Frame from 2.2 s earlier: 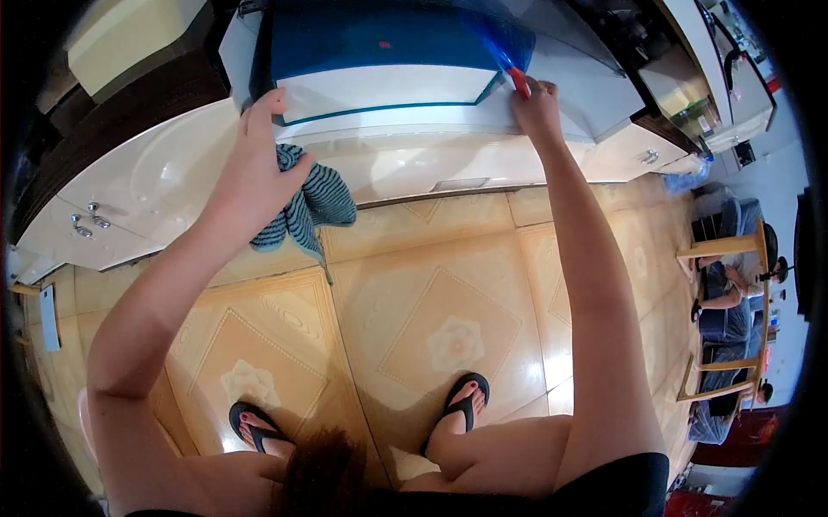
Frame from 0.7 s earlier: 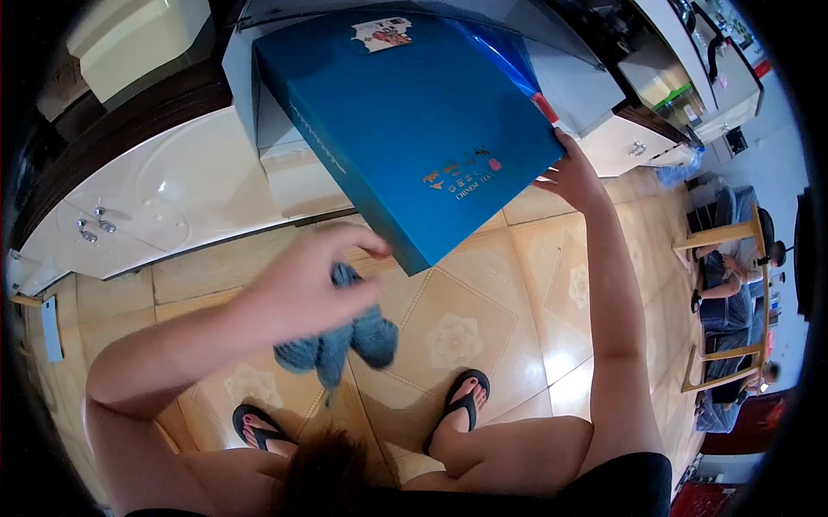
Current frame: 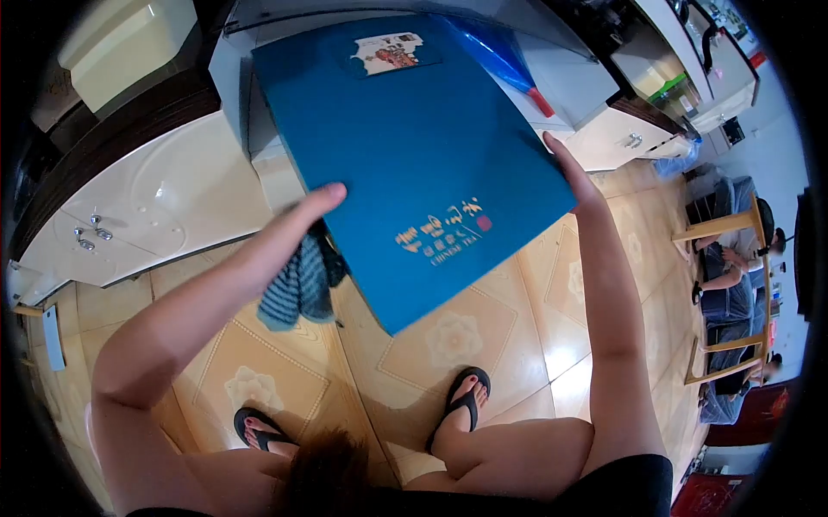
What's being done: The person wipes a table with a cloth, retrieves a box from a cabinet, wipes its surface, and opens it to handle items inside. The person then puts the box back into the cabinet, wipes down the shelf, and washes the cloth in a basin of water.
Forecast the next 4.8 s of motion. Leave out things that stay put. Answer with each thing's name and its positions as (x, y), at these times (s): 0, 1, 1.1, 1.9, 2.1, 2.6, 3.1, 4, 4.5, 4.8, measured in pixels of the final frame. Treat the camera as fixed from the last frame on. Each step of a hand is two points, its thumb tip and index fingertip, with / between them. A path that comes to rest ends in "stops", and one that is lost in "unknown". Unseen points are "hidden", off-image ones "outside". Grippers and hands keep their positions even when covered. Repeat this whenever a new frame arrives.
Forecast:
teal tea gift box: (408, 162) (491, 313) (504, 314) (555, 327) (556, 319) (535, 302) stops
blue striped cloth: (300, 282) (389, 356) (412, 340) (415, 301) (429, 295) (470, 294) (551, 335) (548, 249) (593, 285) (574, 349)
left hand: (342, 175)/(349, 202) (436, 352)/(426, 313) (464, 329)/(452, 314) (454, 285)/(443, 282) (458, 274)/(453, 279) (477, 263)/(473, 276) (553, 331)/(559, 317) (505, 216)/(500, 221) (549, 271)/(548, 261) (534, 307)/(548, 288)
right hand: (542, 131)/(516, 147) (548, 346)/(530, 339) (558, 347)/(539, 343) (589, 354)/(572, 353) (571, 352)/(552, 350) (516, 322)/(498, 323) (533, 340)/(528, 326) (509, 266)/(521, 244) (568, 290)/(581, 277) (545, 363)/(564, 347)

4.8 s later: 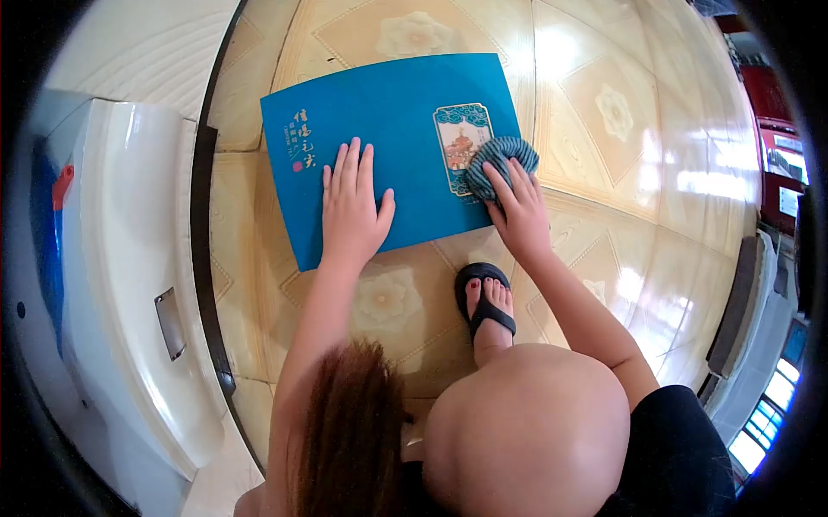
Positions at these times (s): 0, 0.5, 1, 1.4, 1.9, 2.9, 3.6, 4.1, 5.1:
teal tea gift box: (395, 153) (395, 153) (395, 153) (395, 153) (395, 153) (396, 161) (365, 187) (381, 155) (391, 138)
blue striped cloth: (501, 164) (487, 83) (493, 122) (470, 81) (504, 168) (506, 227) stops
left hand: (386, 189)/(368, 147) (387, 192)/(372, 150) (387, 192)/(372, 151) (379, 184)/(363, 146) (298, 192)/(294, 162) (318, 270)/(311, 282) (182, 207)/(206, 208) (286, 248)/(286, 233) (330, 228)/(317, 193)
right hand: (490, 201)/(487, 165) (476, 105)/(475, 72) (484, 146)/(484, 111) (446, 101)/(441, 71) (481, 180)/(469, 151) (519, 204)/(526, 190) (613, 112)/(607, 77) outside outside

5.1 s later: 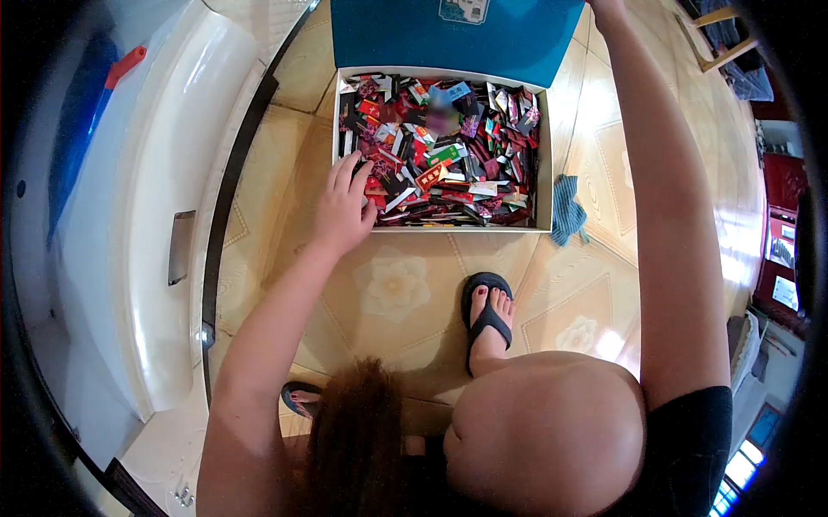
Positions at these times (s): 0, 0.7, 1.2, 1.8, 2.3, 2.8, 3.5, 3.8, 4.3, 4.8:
left hand: (369, 199)/(368, 162) (382, 184)/(367, 139) stops
right hand: outside (485, 123)/(495, 86) (451, 170)/(474, 128) (463, 158)/(489, 110) (431, 186)/(450, 126) (472, 166)/(482, 129) (485, 153)/(500, 110) (472, 156)/(476, 115) (461, 137)/(463, 137) (467, 123)/(457, 127)

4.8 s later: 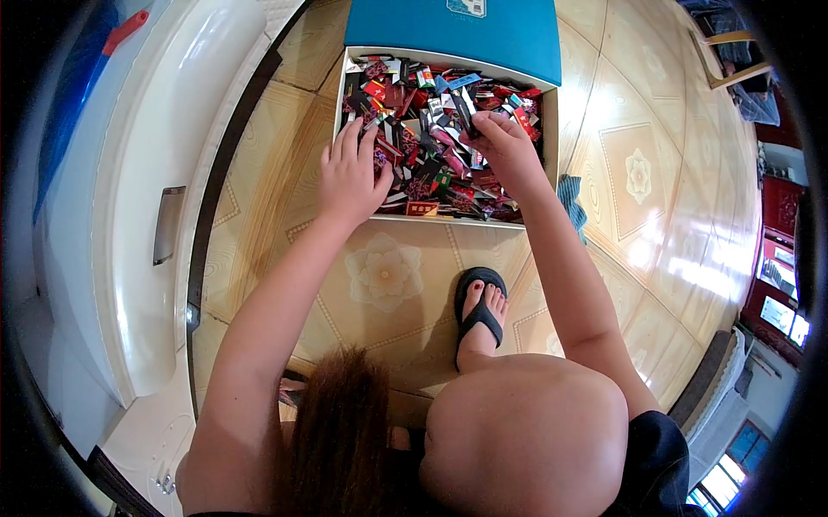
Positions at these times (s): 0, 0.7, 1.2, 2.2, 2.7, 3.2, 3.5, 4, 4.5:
left hand: (384, 164)/(373, 125) (384, 164)/(373, 124) (391, 173)/(396, 137) (389, 173)/(388, 151) (403, 152)/(371, 119) (445, 171)/(422, 127) (429, 163)/(413, 128) (424, 204)/(412, 129) (408, 164)/(404, 128)
right hand: (476, 114)/(464, 117) (474, 119)/(466, 104) (463, 135)/(465, 112) (454, 156)/(452, 119) (498, 131)/(520, 100) (466, 153)/(484, 119) (461, 150)/(470, 112) (448, 185)/(480, 123) (471, 160)/(483, 119)

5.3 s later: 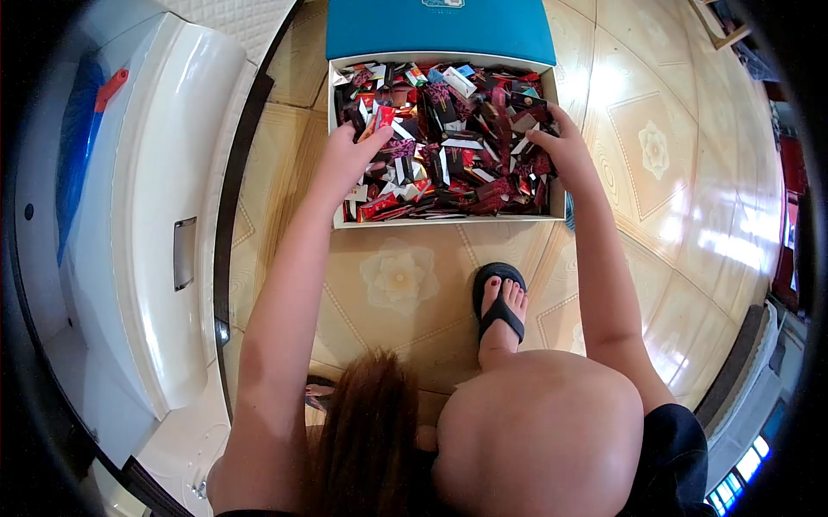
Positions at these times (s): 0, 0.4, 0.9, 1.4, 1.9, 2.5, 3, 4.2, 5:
teal tea gift box: (444, 127) (444, 127) (444, 127) (444, 127) (444, 127) (444, 127) (442, 108) (447, 106) (447, 142)
left hand: (388, 127)/(381, 135) (394, 118)/(394, 124) (406, 118)/(396, 123) (395, 107)/(382, 82) (410, 140)/(407, 100) (321, 116)/(328, 101) (248, 113)/(255, 100) (232, 116)/(254, 113) (261, 119)/(279, 135)
right hand: (528, 131)/(539, 105) (526, 106)/(519, 94) (525, 103)/(510, 87) (526, 103)/(502, 87) (514, 107)/(503, 88) (569, 47)/(586, 33) (572, 25)/(548, 31) (586, 37)/(566, 35) (589, 122)/(576, 126)

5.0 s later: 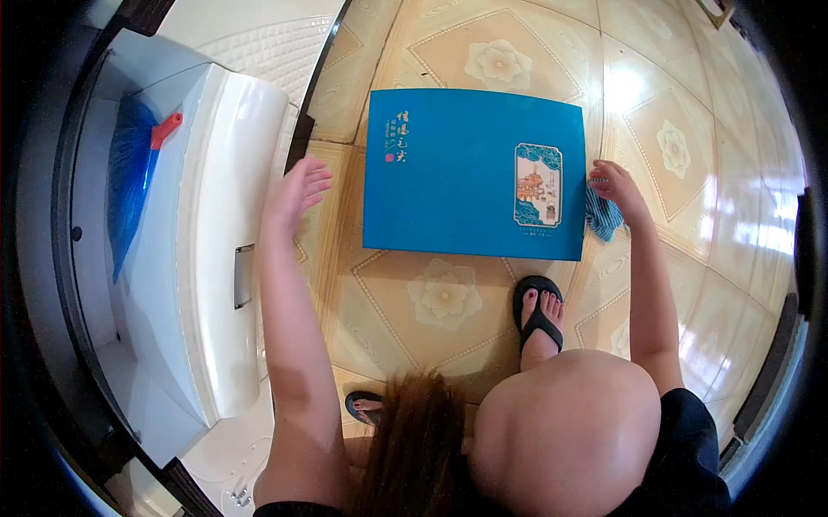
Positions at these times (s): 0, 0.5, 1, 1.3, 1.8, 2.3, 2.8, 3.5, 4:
teal tea gift box: (475, 173) (476, 172) (480, 169) (437, 170) (262, 279) (165, 339) (148, 341) (163, 338) (166, 334)
blue plastic fan with red handle: (133, 171) (133, 171) (133, 171) (133, 171) (133, 171) (133, 171) (88, 173) (63, 205) (73, 213)
left hand: (310, 153)/(323, 164) (387, 176)/(383, 183) (388, 179)/(375, 187) (330, 247)/(311, 234) (197, 420)/(192, 386) (168, 456)/(164, 432) (235, 435)/(173, 416) (231, 415)/(177, 407) (239, 414)/(183, 407)
right hand: (602, 160)/(591, 162) (577, 178)/(573, 181) (584, 187)/(589, 180) (593, 173)/(584, 171) (458, 151)/(453, 124) (132, 314)/(128, 230) (156, 122)/(160, 96) (98, 83)/(110, 72) (113, 93)/(124, 93)

